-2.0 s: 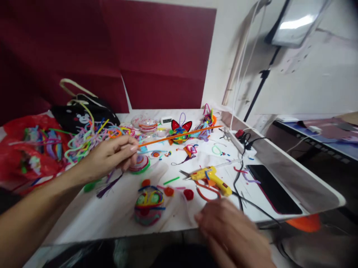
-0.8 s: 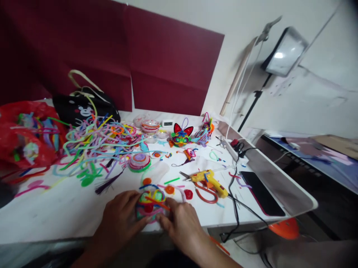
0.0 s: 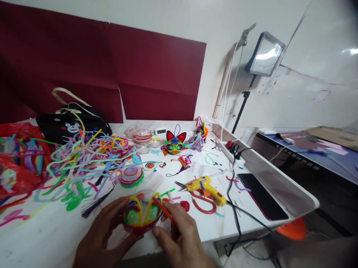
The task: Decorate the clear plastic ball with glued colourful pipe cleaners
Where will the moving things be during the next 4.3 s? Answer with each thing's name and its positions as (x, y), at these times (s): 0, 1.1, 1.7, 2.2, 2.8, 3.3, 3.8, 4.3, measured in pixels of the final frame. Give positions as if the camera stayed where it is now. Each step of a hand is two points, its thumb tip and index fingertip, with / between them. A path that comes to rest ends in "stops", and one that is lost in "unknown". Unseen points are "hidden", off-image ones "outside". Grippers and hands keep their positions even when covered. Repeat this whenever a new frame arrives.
long orange pipe cleaner: (168, 213) (192, 198) (189, 192) (191, 188) (246, 151) (193, 154) (184, 160) (164, 169)
clear plastic ball decorated with pipe cleaners: (142, 214) (171, 174) (169, 179) (160, 176) (161, 178) (162, 180) (162, 185) (162, 188)
right hand: (156, 232)/(162, 203) (178, 185)/(182, 174) (175, 187)/(180, 178) (186, 185)/(183, 182) (246, 144)/(233, 151) (189, 156)/(188, 159) (177, 163)/(176, 167) unknown

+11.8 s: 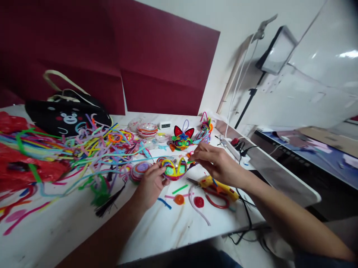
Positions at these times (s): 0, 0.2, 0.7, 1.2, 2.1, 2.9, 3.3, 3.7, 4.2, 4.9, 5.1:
clear plastic ball decorated with pipe cleaners: (173, 168) (175, 169) (175, 172) (176, 172) (177, 176) (181, 180) (181, 179) (181, 180) (180, 180) (181, 176) (181, 174)
long green pipe cleaner: (204, 158) (212, 154) (200, 149) (195, 147) (208, 144) (209, 157) (209, 155) (205, 151) (204, 151) (197, 153) (198, 158)
left hand: (168, 169)/(164, 166) (171, 168)/(168, 164) (172, 168)/(168, 167) (173, 168)/(172, 167) (179, 181)/(176, 165) (182, 186)/(182, 169) (183, 185)/(183, 168) (183, 185)/(183, 170) (182, 187)/(182, 170) (181, 187)/(184, 164) (179, 187)/(182, 163)
right hand: (198, 160)/(189, 163) (192, 164)/(187, 167) (182, 168)/(180, 175) (183, 167)/(180, 173) (180, 172)/(176, 166) (188, 177)/(185, 173) (189, 173)/(187, 174) (187, 173)/(184, 174) (185, 172)/(182, 173) (186, 165)/(187, 162) (183, 169)/(181, 165)

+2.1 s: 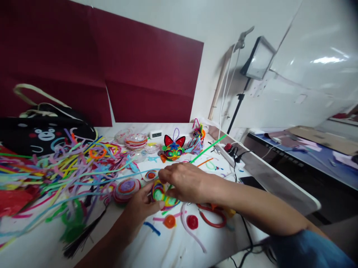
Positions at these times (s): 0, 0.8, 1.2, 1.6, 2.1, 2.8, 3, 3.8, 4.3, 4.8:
clear plastic ball decorated with pipe cleaners: (166, 195) (169, 201) (170, 199) (170, 200) (169, 200) (168, 196) (167, 195) (162, 179) (153, 175) (149, 175)
long green pipe cleaner: (199, 156) (201, 168) (194, 170) (190, 168) (186, 169) (181, 174) (181, 181) (166, 184) (181, 170) (191, 179)
left hand: (167, 202)/(165, 181) (170, 208)/(171, 186) (171, 208)/(173, 185) (171, 208)/(172, 187) (170, 210)/(171, 187) (167, 211)/(172, 181) (164, 213)/(169, 181) (156, 190)/(157, 181) (144, 181)/(140, 180) (148, 182)/(140, 184)
right hand: (167, 191)/(163, 184) (176, 197)/(173, 192) (178, 192)/(175, 192) (176, 191)/(173, 193) (174, 191)/(170, 192) (173, 183)/(176, 178) (169, 189)/(168, 183) (155, 171)/(156, 163) (175, 167)/(176, 166) (176, 179)/(169, 173)

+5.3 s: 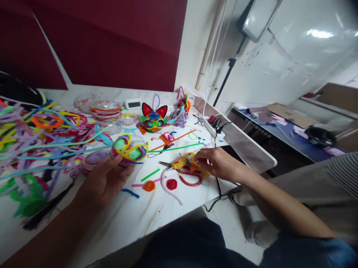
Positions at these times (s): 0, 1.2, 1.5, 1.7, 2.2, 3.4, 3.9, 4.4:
yellow hot glue gun: (190, 162) (191, 145) (186, 146) (182, 150) (178, 162) (160, 172) (159, 173) (162, 171)
left hand: (126, 156)/(117, 155) (127, 158)/(119, 157) (128, 159)/(119, 155) (128, 159)/(122, 153) (130, 160)/(126, 153) (130, 161)/(126, 155) stops
right hand: (198, 162)/(194, 165) (200, 156)/(200, 147) (195, 165)/(193, 156) (189, 168)/(189, 158) (179, 174)/(180, 168) (171, 182)/(168, 170) (169, 182)/(168, 170) (172, 179)/(172, 166)

